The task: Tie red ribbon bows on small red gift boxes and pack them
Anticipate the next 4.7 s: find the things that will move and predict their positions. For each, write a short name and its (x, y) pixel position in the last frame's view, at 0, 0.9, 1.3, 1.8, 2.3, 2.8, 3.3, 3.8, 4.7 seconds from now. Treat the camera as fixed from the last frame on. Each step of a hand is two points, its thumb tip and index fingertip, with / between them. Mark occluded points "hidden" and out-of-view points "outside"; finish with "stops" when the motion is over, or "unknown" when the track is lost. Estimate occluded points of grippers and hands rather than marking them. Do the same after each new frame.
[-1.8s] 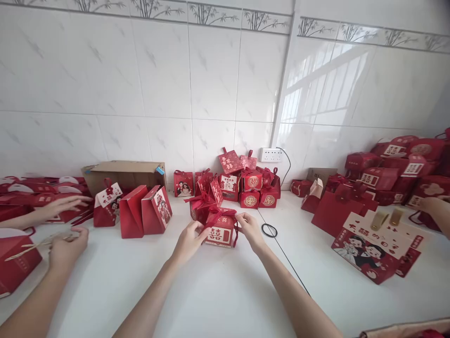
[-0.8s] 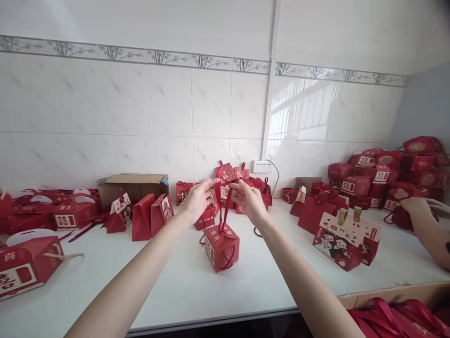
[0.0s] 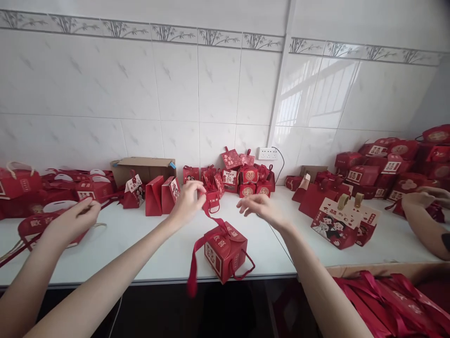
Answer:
small red gift box: (226, 252) (227, 255) (226, 256) (227, 255) (227, 255) (227, 254) (227, 255) (227, 251) (226, 233)
red satin ribbon: (204, 241) (224, 234) (224, 231) (225, 230) (226, 231) (225, 232) (227, 232) (228, 229) (225, 222)
left hand: (205, 196)/(206, 196) (225, 235)/(223, 240) (222, 231)/(223, 235) (224, 234)/(221, 240) (224, 235)/(224, 238) (223, 233)/(223, 237) (226, 235)/(226, 238) (226, 237)/(224, 240) (216, 224)/(221, 219)
right hand: (241, 203)/(242, 214) (233, 232)/(227, 238) (228, 235)/(225, 237) (230, 235)/(228, 235) (232, 236)/(231, 237) (228, 236)/(231, 238) (230, 237)/(232, 240) (233, 235)/(244, 236) (236, 237)/(237, 234)

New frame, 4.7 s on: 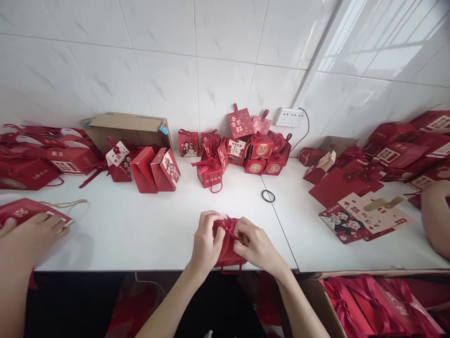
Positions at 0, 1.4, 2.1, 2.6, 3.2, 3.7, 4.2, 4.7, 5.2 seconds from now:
small red gift box: (229, 246) (231, 244) (231, 244) (222, 254) (232, 246) (232, 250) stops
red satin ribbon: (228, 226) (233, 230) (237, 230) (246, 237) (254, 233) (246, 189) (246, 195) (252, 187) (254, 185)
left hand: (216, 225)/(224, 221) (188, 210)/(190, 223) (187, 203)/(183, 218) (191, 174)/(181, 200) (232, 177)/(235, 177) (230, 185)/(234, 178) (233, 188)/(237, 189) (254, 196)/(252, 192) (262, 187)/(254, 194)
right hand: (239, 243)/(241, 242) (306, 231)/(306, 227) (312, 221)/(320, 228) unknown

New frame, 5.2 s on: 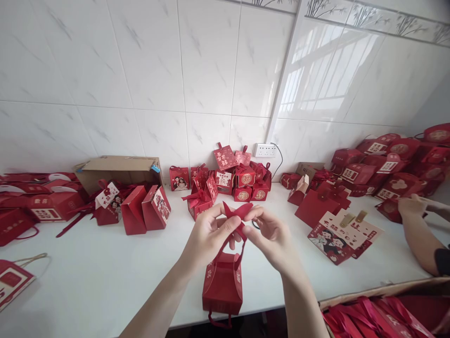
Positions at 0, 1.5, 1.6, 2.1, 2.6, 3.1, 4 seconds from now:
small red gift box: (223, 284) (227, 280) (226, 281) (222, 275) (225, 269) (226, 270) (227, 274)
red satin ribbon: (236, 217) (230, 218) (231, 219) (234, 225) (228, 257) (228, 261) (227, 267)
left hand: (241, 218)/(237, 225) (238, 214)/(233, 219) (235, 214)/(233, 220) (207, 211)/(210, 213) (172, 235)/(170, 240) (215, 256)/(210, 263) (211, 261)/(198, 272)
right hand: (246, 223)/(246, 223) (239, 228)/(235, 221) (240, 226)/(234, 222) (260, 221)/(269, 212) (308, 278)/(318, 269) (243, 265)/(247, 282) (243, 270)/(250, 277)

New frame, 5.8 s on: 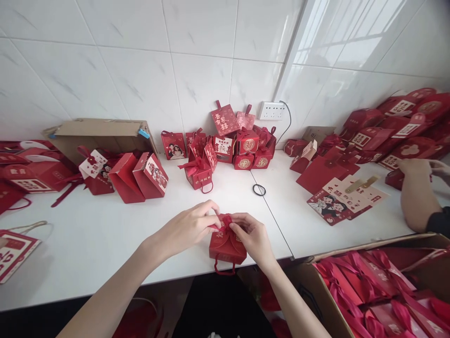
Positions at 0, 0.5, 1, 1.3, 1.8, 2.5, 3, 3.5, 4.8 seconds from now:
red satin ribbon: (225, 223) (226, 222) (229, 226) (229, 225) (230, 225) (229, 227) (228, 234) (225, 232) (235, 239)
left hand: (213, 225)/(216, 232) (230, 211)/(232, 212) (224, 227)/(227, 228) (232, 229)/(232, 233) (228, 221)/(233, 234) (220, 217)/(222, 229) (215, 239)/(218, 241) (214, 240)/(216, 245) (228, 239)/(228, 237)
right hand: (231, 223)/(228, 219) (230, 227)/(234, 223) (234, 225)/(238, 225) (236, 228)/(236, 228) (239, 225)/(234, 226) (249, 233)/(240, 235) (251, 242)/(245, 243) (234, 238)/(245, 252) (219, 208)/(220, 213)

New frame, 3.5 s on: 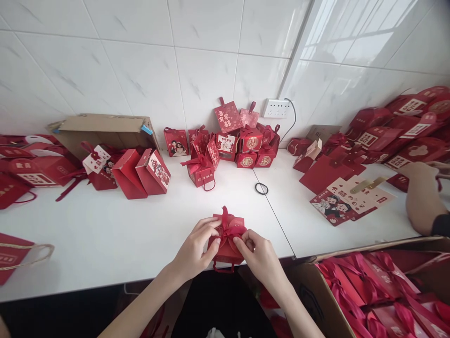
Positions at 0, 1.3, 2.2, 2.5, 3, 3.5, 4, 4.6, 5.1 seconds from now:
red satin ribbon: (227, 230) (237, 237) (232, 224) (230, 224) (228, 227) (229, 229) (231, 230) (217, 237) (222, 237)
left hand: (216, 238)/(218, 243) (230, 237)/(230, 236) (229, 230)/(237, 227) (230, 230)/(236, 224) (216, 234)/(211, 238) (214, 227)/(203, 240) (212, 230)/(207, 238) (204, 222)/(205, 213) (218, 231)/(224, 219)
right hand: (236, 237)/(246, 250) (221, 206)/(222, 211) (241, 208)/(243, 211) (243, 230)/(254, 249) (242, 229)/(251, 245) (246, 227)/(255, 242) (252, 223)/(255, 237) (253, 242)/(254, 269) (219, 265)/(230, 286)

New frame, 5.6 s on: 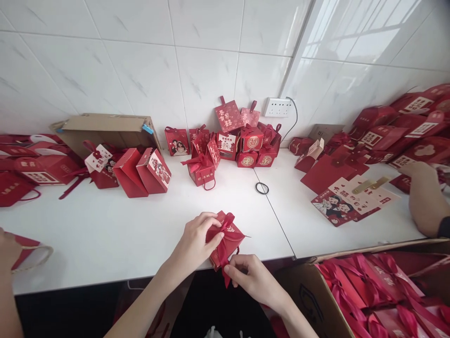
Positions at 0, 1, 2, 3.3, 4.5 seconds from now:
red satin ribbon: (224, 234) (233, 238) (229, 236) (230, 237) (235, 235)
left hand: (221, 232)/(221, 230) (231, 235)/(229, 235) (218, 220)/(206, 237) (214, 230)/(207, 237) (229, 231)/(230, 234)
right hand: (224, 264)/(235, 285) (250, 251)/(259, 269) (242, 211)/(256, 231) (245, 222)/(247, 228) (219, 266)/(221, 286)

